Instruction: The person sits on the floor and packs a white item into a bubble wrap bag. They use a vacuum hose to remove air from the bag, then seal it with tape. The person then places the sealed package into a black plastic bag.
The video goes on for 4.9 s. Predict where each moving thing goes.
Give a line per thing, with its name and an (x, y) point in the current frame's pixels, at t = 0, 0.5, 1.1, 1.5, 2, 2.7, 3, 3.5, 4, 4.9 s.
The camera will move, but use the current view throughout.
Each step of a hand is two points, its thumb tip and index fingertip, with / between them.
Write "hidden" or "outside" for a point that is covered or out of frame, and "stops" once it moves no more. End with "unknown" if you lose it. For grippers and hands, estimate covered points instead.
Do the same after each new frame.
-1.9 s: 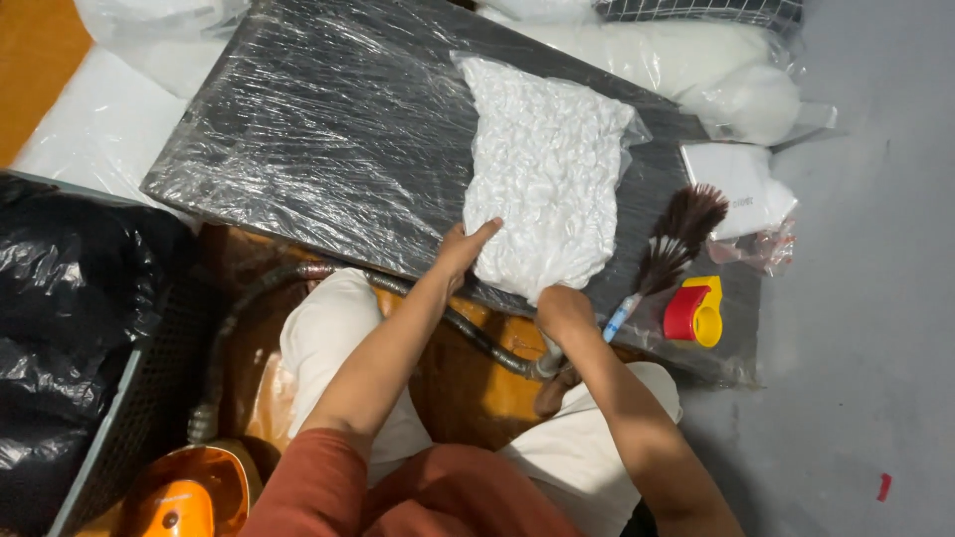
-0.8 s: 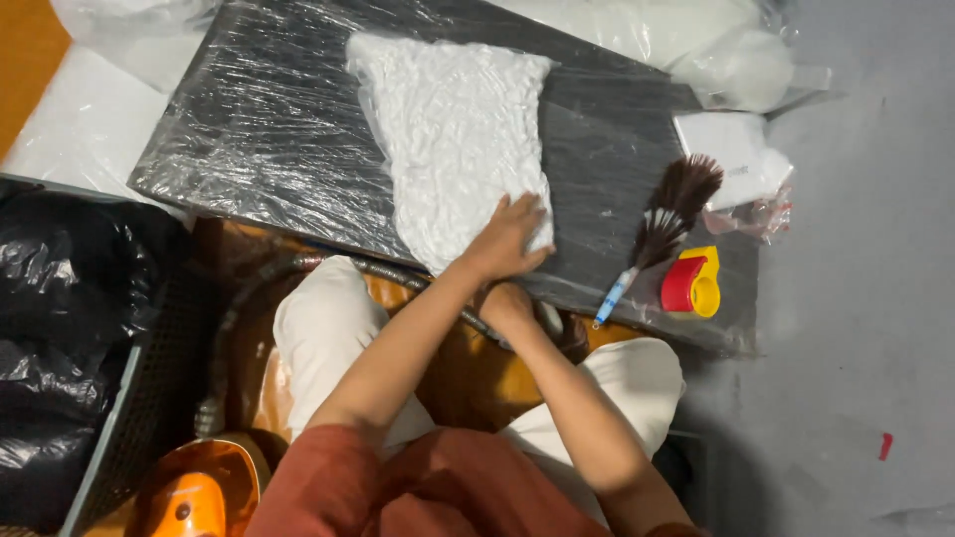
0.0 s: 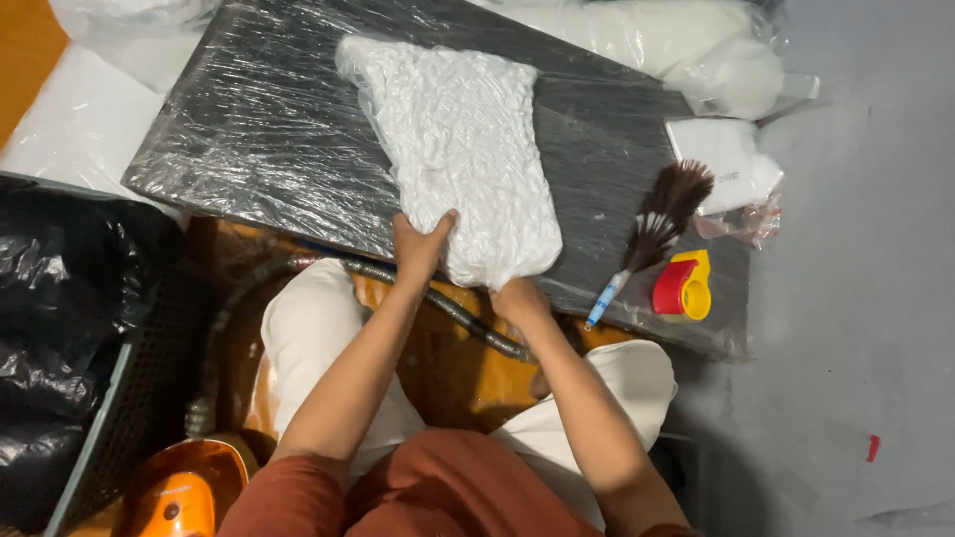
white item in clear plastic bag: (463, 161) (499, 99) (492, 156) (491, 164) (501, 141) (498, 149) (501, 154) stops
left hand: (461, 212)/(422, 218) (595, 222)/(577, 147) (519, 279)/(530, 229) (463, 247)/(437, 236) (465, 218)/(458, 239) (489, 267)/(491, 277) (495, 281)/(494, 282) (506, 298)/(500, 292) (505, 290)/(501, 288) (495, 287)/(496, 292)
right hand: (487, 296)/(503, 302) (490, 290)/(489, 300) (475, 297)/(499, 295) (481, 297)/(491, 296) (485, 258)/(490, 265) (485, 279)/(478, 277) (499, 291)/(503, 279) (496, 302)/(504, 293) (483, 338)/(496, 297) (494, 307)/(503, 306)

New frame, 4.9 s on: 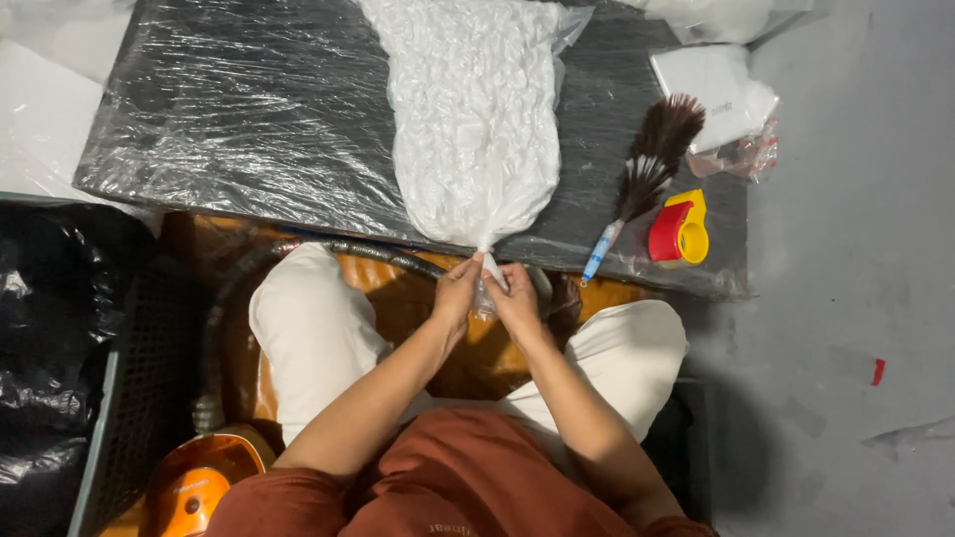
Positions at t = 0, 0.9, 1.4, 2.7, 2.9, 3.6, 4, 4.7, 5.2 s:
white item in clear plastic bag: (475, 113) (476, 113) (473, 110) (460, 134) (462, 128) (463, 131) (458, 131) (462, 135) (460, 142)
red and yellow tape dispenser: (679, 228) (679, 228) (678, 221) (520, 273) (501, 271) (505, 272) (496, 270) (541, 286) (567, 307)
left hand: (482, 253)/(484, 257) (489, 255)/(490, 260) (473, 253)/(485, 261) (451, 247)/(478, 263) (447, 247)/(475, 264) (463, 254)/(479, 253) (459, 251)/(475, 265) (456, 246)/(467, 265) (443, 241)/(453, 260)
right hand: (483, 273)/(492, 271) (559, 251)/(563, 227) (658, 225)/(684, 232) (549, 270)/(530, 265) (524, 267)/(520, 269) (532, 272)/(526, 273) (521, 272)/(513, 267) (566, 290)/(566, 293) (594, 314)/(588, 308)

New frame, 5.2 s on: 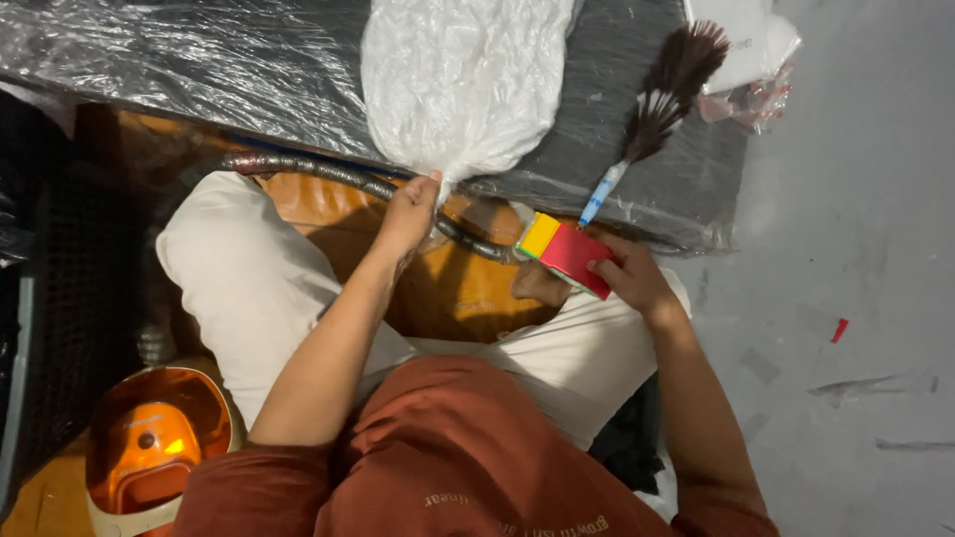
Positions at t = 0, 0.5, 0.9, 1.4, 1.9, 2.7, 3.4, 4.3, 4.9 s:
white item in clear plastic bag: (466, 48) (464, 56) (462, 57) (469, 55) (466, 45) (465, 50) (465, 55) (458, 65) (456, 62)
red and yellow tape dispenser: (567, 254) (527, 260) (499, 256) (489, 250) (502, 268) (711, 173) (689, 180) stops
left hand: (437, 171)/(447, 193) (434, 177)/(441, 206) (440, 184)/(447, 206) (439, 189)/(443, 204) (427, 185)/(431, 198) (428, 184)/(432, 203) (432, 185)/(437, 203) (431, 198)/(445, 222) (428, 204)/(449, 217)
right hand: (595, 263)/(587, 256) (538, 280)/(544, 273) (504, 279)/(521, 276) (489, 263)/(508, 264) (495, 274)/(507, 281) (696, 185)/(711, 191) (492, 234)/(490, 224) (431, 221)/(429, 216) (344, 207)/(347, 221)

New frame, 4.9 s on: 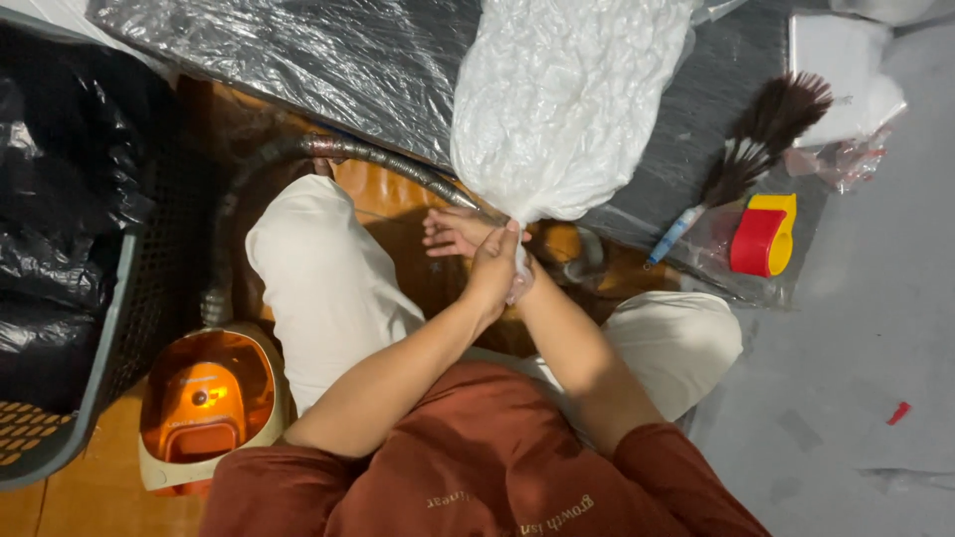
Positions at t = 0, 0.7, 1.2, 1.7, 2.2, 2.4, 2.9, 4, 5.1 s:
white item in clear plastic bag: (567, 90) (569, 78) (568, 86) (576, 95) (570, 90) (576, 97) (574, 99) (582, 111) (572, 108)
left hand: (511, 222)/(527, 237) (520, 227)/(520, 230) (531, 235)/(530, 239) (528, 234)/(525, 233) (523, 232)/(522, 237) (537, 240)/(537, 248) (545, 239)/(537, 247) (554, 243)/(549, 255) (545, 238)/(543, 238)
right hand: (426, 210)/(423, 223) (487, 203)/(478, 199) (589, 219)/(589, 218) (570, 223)/(589, 172) (554, 241)/(562, 239) (579, 256)/(570, 254) (592, 260)/(590, 244) (576, 253)/(574, 249) (576, 257)/(575, 257)

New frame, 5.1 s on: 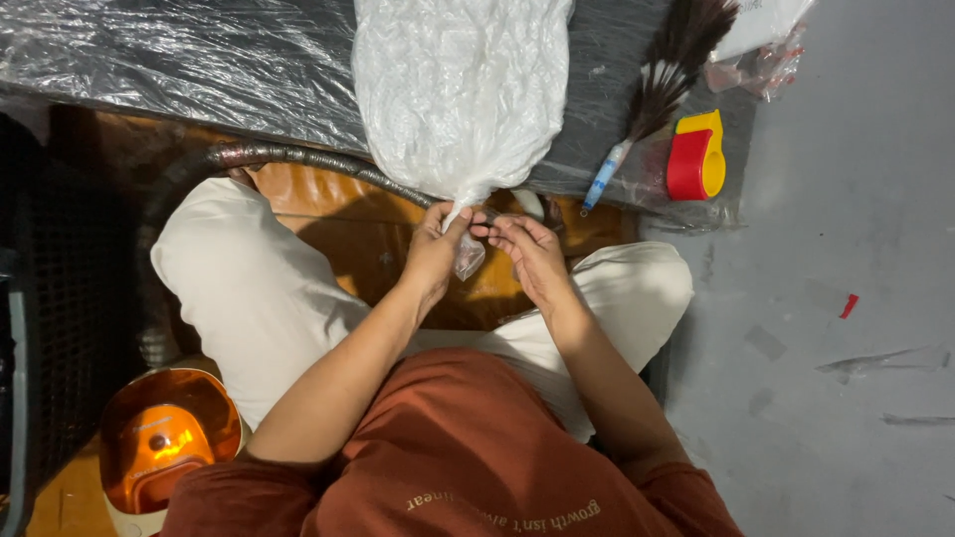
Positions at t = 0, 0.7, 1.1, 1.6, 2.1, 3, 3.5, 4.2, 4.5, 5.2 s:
white item in clear plastic bag: (461, 66) (462, 66) (462, 68) (462, 64) (461, 64) (462, 66) (457, 54) (458, 50) (468, 40) outside
left hand: (466, 208)/(466, 208) (471, 209)/(466, 208) (474, 210)/(469, 207) (468, 207)/(466, 205) (466, 209)/(466, 206) (470, 208)/(479, 230) (443, 202)/(474, 211) (464, 216)/(456, 208) (463, 211)/(463, 199) (460, 181)/(455, 178)
right hand: (504, 221)/(503, 222) (516, 205)/(509, 206) (518, 208)/(511, 205) (498, 219)/(498, 204) (503, 212)/(496, 218) (469, 208)/(475, 228) (444, 217)/(453, 233) (479, 215)/(484, 216) (461, 195)/(465, 191) (468, 192)/(473, 175)

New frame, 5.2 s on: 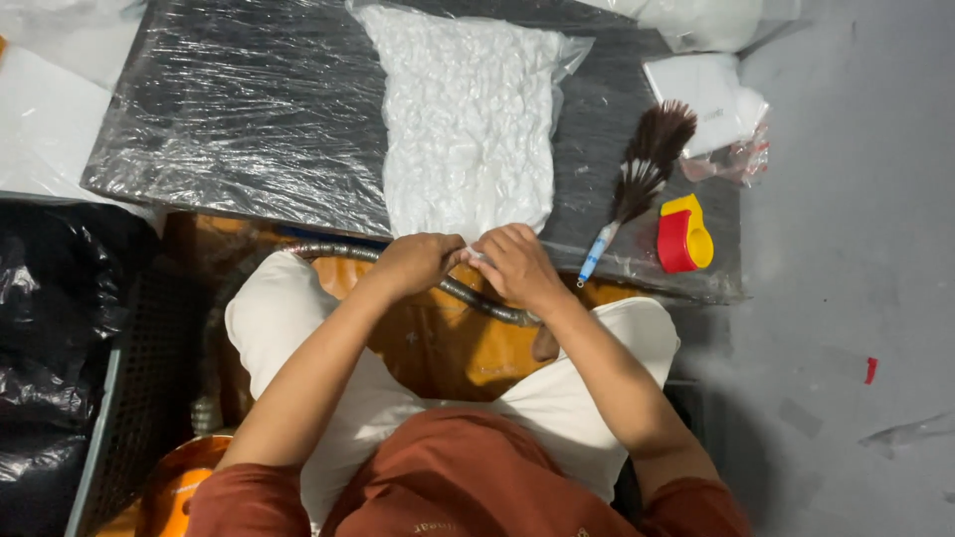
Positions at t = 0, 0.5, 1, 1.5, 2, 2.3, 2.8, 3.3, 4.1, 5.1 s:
white item in clear plastic bag: (470, 127) (470, 124) (472, 110) (467, 97) (467, 85) (467, 85) (466, 73) (465, 98) (465, 176) (463, 142)
left hand: (464, 255)/(463, 254) (458, 267)/(467, 214) (457, 218)/(468, 193) (478, 187)/(467, 167) (480, 205)/(487, 135) (456, 185)/(465, 121) (459, 169)/(468, 119) (465, 196)/(472, 144) (483, 271)/(489, 199) (475, 197)/(480, 145)
right hand: (471, 263)/(476, 251) (480, 235)/(483, 230) (474, 249)/(474, 207) (466, 204)/(477, 148) (478, 183)/(488, 149) (469, 161)/(481, 140) (467, 164)/(479, 82) (495, 208)/(482, 133) (497, 262)/(489, 212) (473, 221)/(486, 126)

